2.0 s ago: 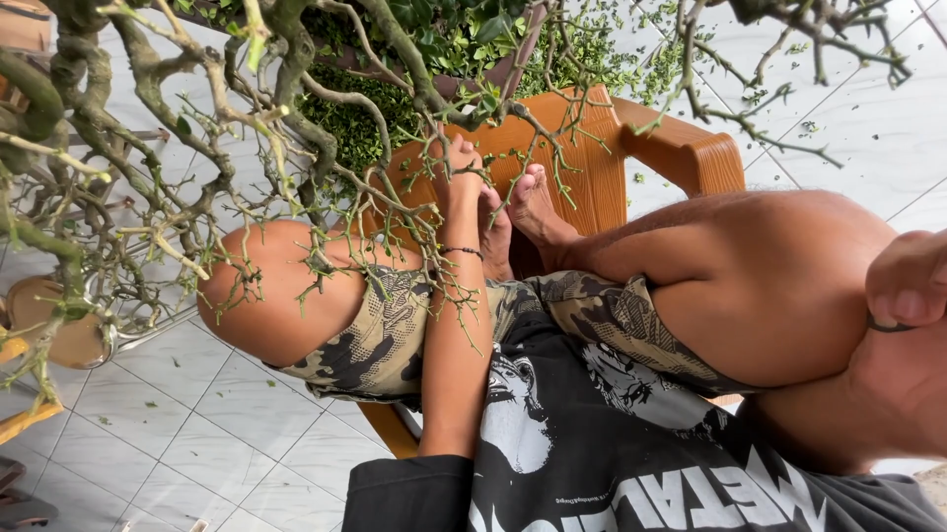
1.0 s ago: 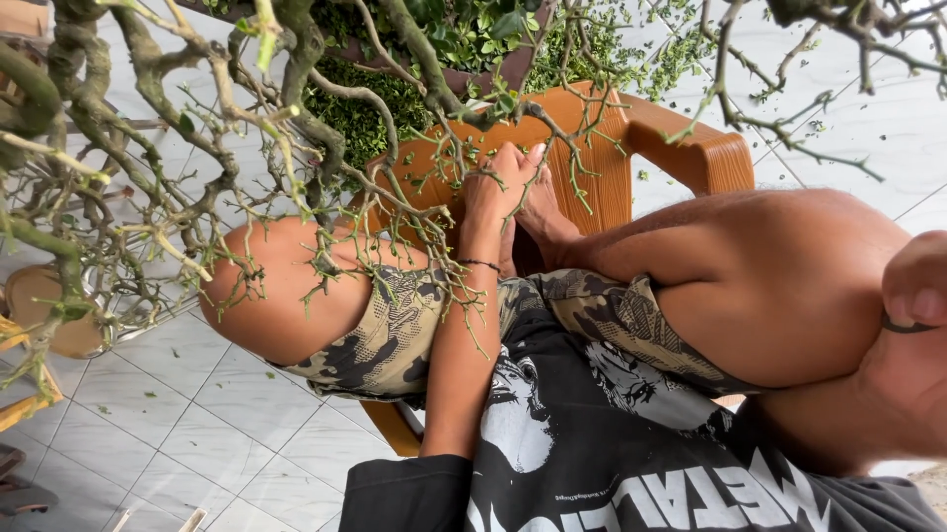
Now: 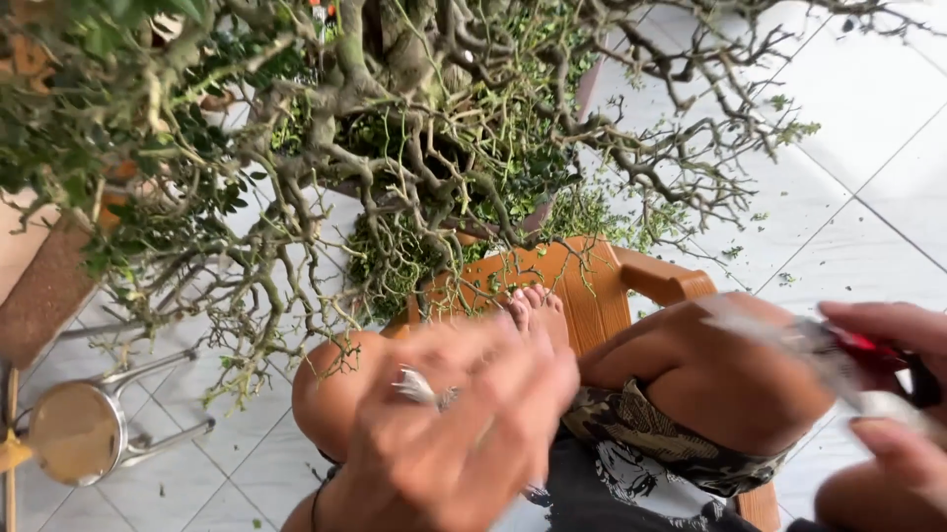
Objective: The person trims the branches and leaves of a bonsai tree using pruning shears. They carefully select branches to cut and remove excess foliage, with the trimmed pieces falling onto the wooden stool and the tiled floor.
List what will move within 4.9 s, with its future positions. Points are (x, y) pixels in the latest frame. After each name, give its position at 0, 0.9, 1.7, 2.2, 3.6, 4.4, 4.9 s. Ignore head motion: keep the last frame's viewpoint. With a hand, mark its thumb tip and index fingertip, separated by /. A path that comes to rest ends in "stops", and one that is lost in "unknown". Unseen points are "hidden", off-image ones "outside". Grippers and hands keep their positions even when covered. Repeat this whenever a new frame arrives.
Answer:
pruning shears with red and white handles: (846, 362) (622, 178) (634, 191) (611, 177) (642, 145) (638, 146) (631, 142)
left hand: (455, 335)/(505, 349) (525, 288)/(557, 235) (535, 284)/(562, 229) (533, 285)/(563, 231) (544, 284)/(570, 228) stops
right hand: (863, 417)/(836, 304) (586, 216)/(678, 179) (602, 221)/(674, 177) (581, 211)/(655, 177) (587, 232)/(687, 152) (639, 160)/(695, 157) (618, 145)/(686, 168)

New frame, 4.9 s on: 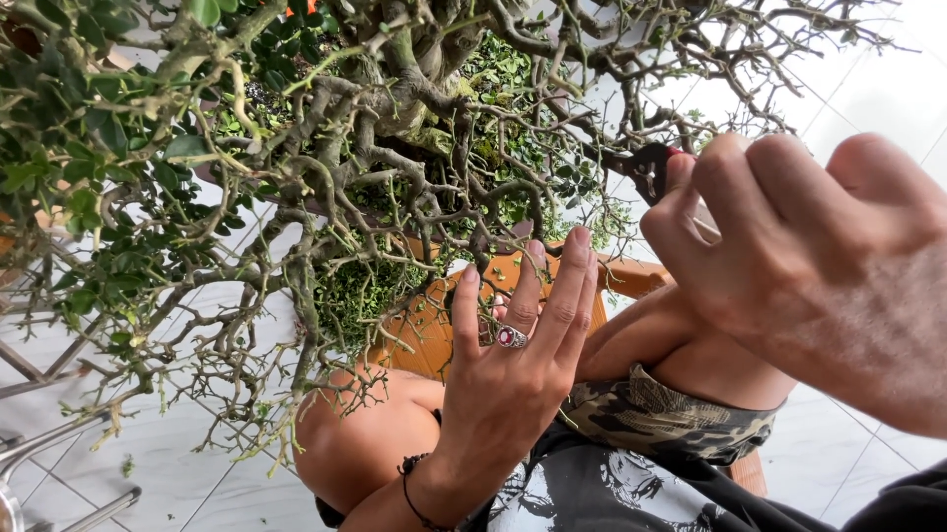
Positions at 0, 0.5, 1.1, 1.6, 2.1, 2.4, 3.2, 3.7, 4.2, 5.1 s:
pruning shears with red and white handles: (653, 170) (645, 166) (669, 183) (671, 184) (653, 187) (643, 187) (753, 232) (734, 312) (725, 257) (711, 242)
left hand: (565, 310)/(591, 254) (568, 312)/(592, 253) (571, 310)/(594, 255) (576, 311)/(597, 258) (575, 308)/(595, 258) (580, 307)/(596, 262) (573, 307)/(602, 258) (598, 300)/(601, 260) (601, 296)/(607, 262) (593, 303)/(601, 270)
right hand: (639, 172)/(708, 193) (569, 304)/(705, 195) (695, 149)/(742, 189) (628, 206)/(737, 228) (679, 238)/(721, 160) (695, 309)/(726, 169) (761, 289)/(812, 177) (716, 347)/(780, 291) (700, 280)/(750, 237) (697, 267)/(735, 230)

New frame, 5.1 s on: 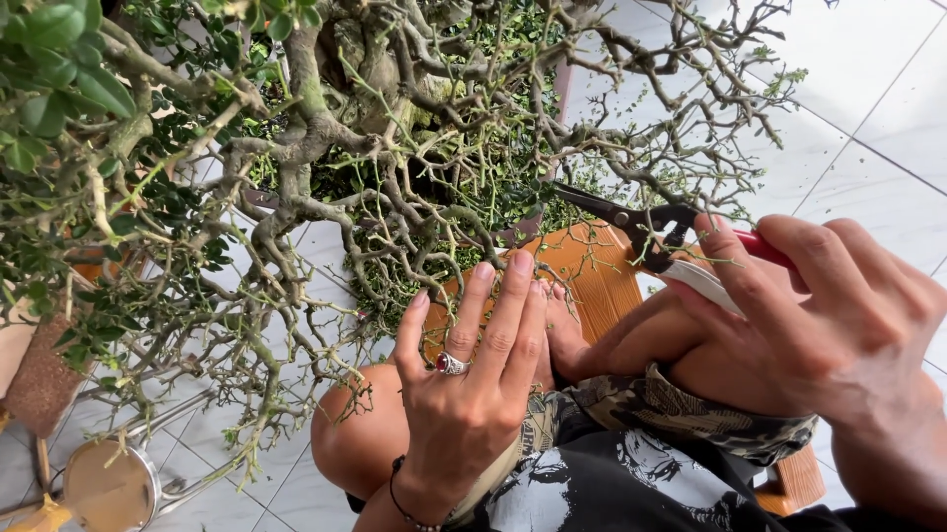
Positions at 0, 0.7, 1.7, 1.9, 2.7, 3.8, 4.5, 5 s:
pruning shears with red and white handles: (676, 241) (656, 325) (576, 282) (574, 283) (577, 285) (566, 287) (579, 272) (581, 273)
left hand: (525, 322)/(538, 283) (531, 316)/(540, 280) (536, 301)/(532, 271) (526, 303)/(534, 269) (530, 302)/(532, 271) (529, 301)/(535, 269) (525, 306)/(532, 271) (522, 310)/(533, 276)
right hand: (663, 269)/(702, 226) (655, 363)/(680, 302) (603, 284)/(569, 304) (601, 285)/(568, 321) (599, 287)/(586, 323) (587, 287)/(557, 303) (595, 290)/(575, 278) (594, 297)/(590, 273)

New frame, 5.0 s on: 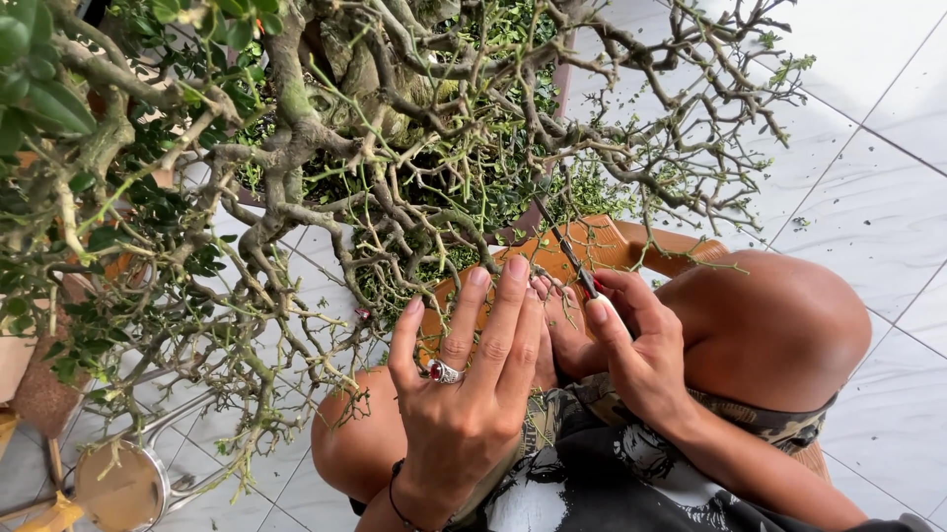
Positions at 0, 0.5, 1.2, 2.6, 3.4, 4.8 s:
pruning shears with red and white handles: (584, 281) (588, 287) (570, 305) (574, 318) (575, 319) (583, 325)
left hand: (523, 329)/(534, 292) (528, 330)/(537, 289) (545, 326)/(538, 287) (538, 326)/(533, 300) (544, 337)/(533, 303) (541, 335)/(529, 305)
right hand: (597, 306)/(593, 281) (588, 308)/(594, 279) (604, 295)/(559, 331) (611, 312)/(568, 346) (612, 319)/(559, 361) (616, 319)/(555, 376)

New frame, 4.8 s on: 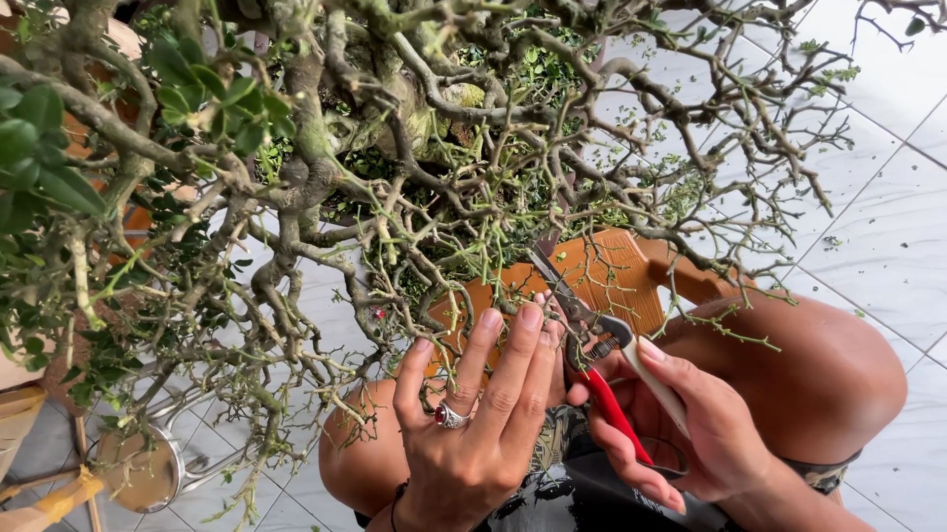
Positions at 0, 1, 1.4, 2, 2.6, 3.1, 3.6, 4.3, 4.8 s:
pruning shears with red and white handles: (602, 347) (587, 336) (600, 327) (805, 394) (571, 216) (555, 218) (631, 222) (600, 329) (634, 333)
left hand: (560, 364)/(549, 332) (559, 368)/(550, 335) (545, 360)/(548, 333) (545, 348)/(550, 319) (542, 333)/(539, 299) (527, 348)/(538, 313) (530, 349)/(540, 303) (525, 345)/(538, 305) (531, 329)/(537, 315)
right hand: (638, 344)/(571, 398) (622, 325)/(565, 375) (638, 327)/(582, 367) (772, 422)/(682, 345) (597, 223)/(715, 218) (569, 215)/(699, 210) (661, 278)/(766, 192) (611, 333)/(612, 388) (656, 338)/(643, 395)

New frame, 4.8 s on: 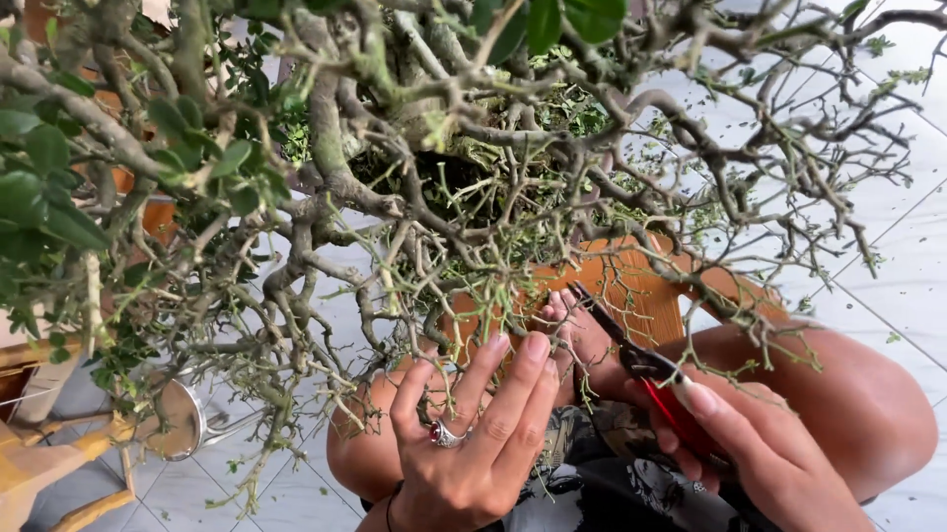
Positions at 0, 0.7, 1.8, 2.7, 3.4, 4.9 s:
pruning shears with red and white handles: (653, 377) (608, 367) (613, 370) (598, 373) (601, 373) (586, 358)
left hand: (544, 378)/(552, 364) (540, 389)/(554, 362) (540, 395)/(553, 367) (544, 392)/(556, 369) (543, 394)/(556, 366) (561, 404)/(546, 376)
right hand: (675, 388)/(655, 443) (628, 363)/(616, 448) (633, 380)/(630, 440) (615, 377)/(628, 427) (636, 362)/(571, 431) (617, 351)/(551, 418)

